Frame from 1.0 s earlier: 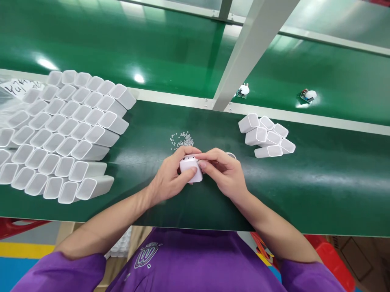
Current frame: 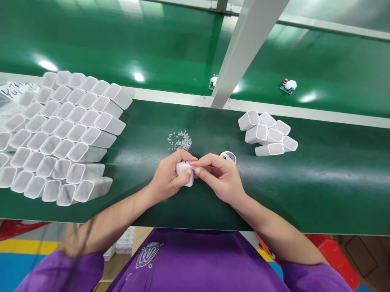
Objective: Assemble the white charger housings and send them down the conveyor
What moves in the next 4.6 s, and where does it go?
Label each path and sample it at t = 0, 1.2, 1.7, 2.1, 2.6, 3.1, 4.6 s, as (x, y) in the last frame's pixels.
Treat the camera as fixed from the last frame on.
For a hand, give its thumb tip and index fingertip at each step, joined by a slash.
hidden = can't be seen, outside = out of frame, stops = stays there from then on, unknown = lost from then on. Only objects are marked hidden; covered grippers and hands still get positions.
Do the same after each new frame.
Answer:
white charger housing: (185, 173) hidden (174, 71) (133, 60) stops
white charger housing: (249, 120) (249, 120) (249, 120) (249, 120) (249, 120) (249, 120) (196, 163)
left hand: (192, 166)/(194, 163) (175, 137)/(185, 136) (134, 115)/(152, 117) (138, 117)/(153, 118) (145, 116)/(155, 118) (210, 136)/(216, 124) (197, 166)/(200, 146)
right hand: (194, 170)/(190, 168) (181, 170)/(177, 148) (187, 73)/(183, 59) (187, 130)/(184, 131) (178, 133)/(180, 137) (212, 160)/(211, 163) (216, 176)/(210, 179)

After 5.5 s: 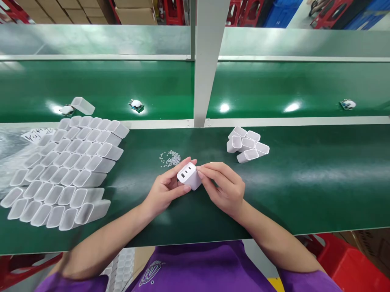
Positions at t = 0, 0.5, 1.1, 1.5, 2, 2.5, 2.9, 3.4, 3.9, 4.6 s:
white charger housing: (190, 176) (188, 175) (185, 173) (183, 173) (178, 181) stops
left hand: (191, 186)/(190, 159) (191, 186)/(188, 159) (189, 182)/(186, 160) (183, 176)/(186, 157) (183, 175)/(185, 167) (183, 178)/(186, 170) (184, 179)/(185, 173) (185, 178)/(184, 174) (184, 174)/(185, 171) (180, 168)/(183, 167)
right hand: (203, 172)/(194, 172) (202, 173)/(193, 169) (197, 176)/(190, 169) (196, 171)/(188, 170) (185, 178)/(184, 174) (185, 180)/(185, 175) (185, 181)/(184, 179) (185, 179)/(184, 179) (186, 177)/(184, 176) (189, 173)/(182, 166)

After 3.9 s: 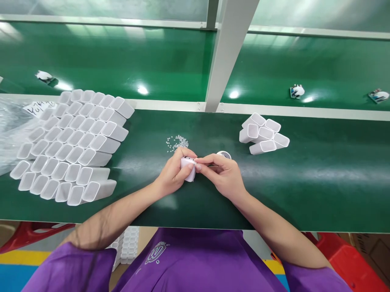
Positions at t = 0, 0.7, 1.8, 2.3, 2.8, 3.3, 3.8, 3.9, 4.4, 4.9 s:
white charger housing: (188, 169) (185, 173) (13, 60) stops
white charger housing: (249, 133) (249, 133) (249, 133) (236, 138) (161, 124) (164, 128) (178, 136) (187, 144) (190, 153) (190, 152)
left hand: (194, 161)/(193, 158) (190, 155)/(192, 154) (144, 118)/(153, 120) (150, 123)/(157, 129) (154, 124)/(155, 116) (159, 126)/(157, 112) (179, 147)/(170, 127) (184, 154)/(181, 136) (187, 154)/(188, 136) (183, 150)/(187, 134)
right hand: (196, 166)/(193, 163) (200, 161)/(192, 153) (191, 106)/(186, 104) (232, 144)/(228, 132) (186, 141)/(179, 132) (186, 141)/(187, 145) (194, 143)/(192, 146) (201, 147)/(199, 149) (200, 167)/(194, 170) (206, 156)/(204, 156)

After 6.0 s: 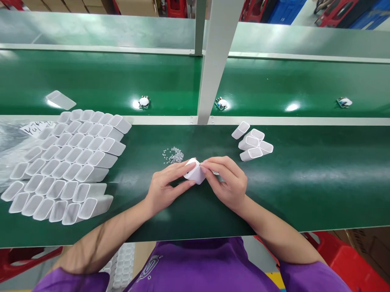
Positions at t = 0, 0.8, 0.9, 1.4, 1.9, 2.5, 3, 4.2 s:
white charger housing: (194, 171) (191, 167) (191, 167) (193, 167) (190, 165) (177, 161) (178, 164) (183, 166)
left hand: (193, 181)/(197, 164) (188, 174)/(192, 157) (188, 172)/(191, 156) (193, 177)/(196, 162) (190, 173)/(196, 161) (182, 163)/(181, 161) (181, 165)/(181, 162) (186, 158)/(186, 156)
right hand: (206, 167)/(200, 168) (201, 166)/(193, 161) (201, 165)/(192, 160) (203, 162)/(198, 164) (202, 167)/(192, 162) (193, 175)/(181, 161) (194, 174)/(181, 164) (238, 238)/(232, 235)

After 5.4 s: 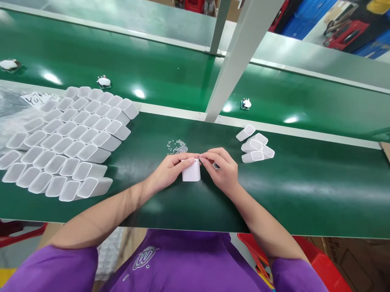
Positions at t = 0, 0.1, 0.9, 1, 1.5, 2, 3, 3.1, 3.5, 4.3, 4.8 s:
white charger housing: (191, 170) (192, 170) (196, 167) (197, 168) (195, 164) (194, 165) (195, 167) (195, 167) (195, 167) (192, 170) (190, 157)
left hand: (197, 158)/(203, 159) (197, 157)/(203, 158) (196, 160)/(202, 150) (196, 163)/(203, 151) (199, 169)/(203, 150) (201, 172)/(201, 154) (202, 175)/(200, 156) (202, 175)/(200, 156) (203, 175)/(200, 156) (201, 179)/(202, 158) (186, 158)/(195, 145)
right hand: (204, 157)/(199, 158) (205, 158)/(198, 159) (206, 160)/(203, 160) (205, 161)/(202, 161) (208, 161)/(202, 162) (208, 164)/(202, 164) (206, 164)/(202, 164) (207, 164)/(203, 164) (207, 166)/(202, 163) (203, 170)/(197, 162) (195, 176)/(188, 154)

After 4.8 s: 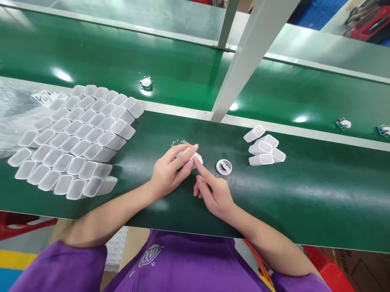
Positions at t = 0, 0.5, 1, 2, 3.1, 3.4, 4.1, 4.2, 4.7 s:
white charger housing: (194, 160) (196, 164) (205, 173) (202, 169) (191, 172) (193, 176) (194, 177) (194, 177) (193, 183)
round white cap with dark centre: (224, 167) (224, 167) (224, 167) (224, 167) (219, 169) (217, 172) (216, 176) (215, 176) (214, 181)
left hand: (190, 160)/(200, 147) (191, 161)/(203, 151) (198, 172)/(212, 160) (196, 167)/(210, 158) (198, 170)/(197, 159) (199, 173)/(199, 164) (200, 173)/(201, 165) (201, 174)/(201, 165) (198, 181)/(197, 173)
right hand: (200, 180)/(193, 157) (201, 179)/(193, 162) (203, 173)/(205, 167) (201, 168)/(202, 165) (212, 165)/(214, 158) (211, 170)/(215, 163) (211, 170)/(210, 165) (211, 171)/(210, 165) (208, 176)/(207, 171)

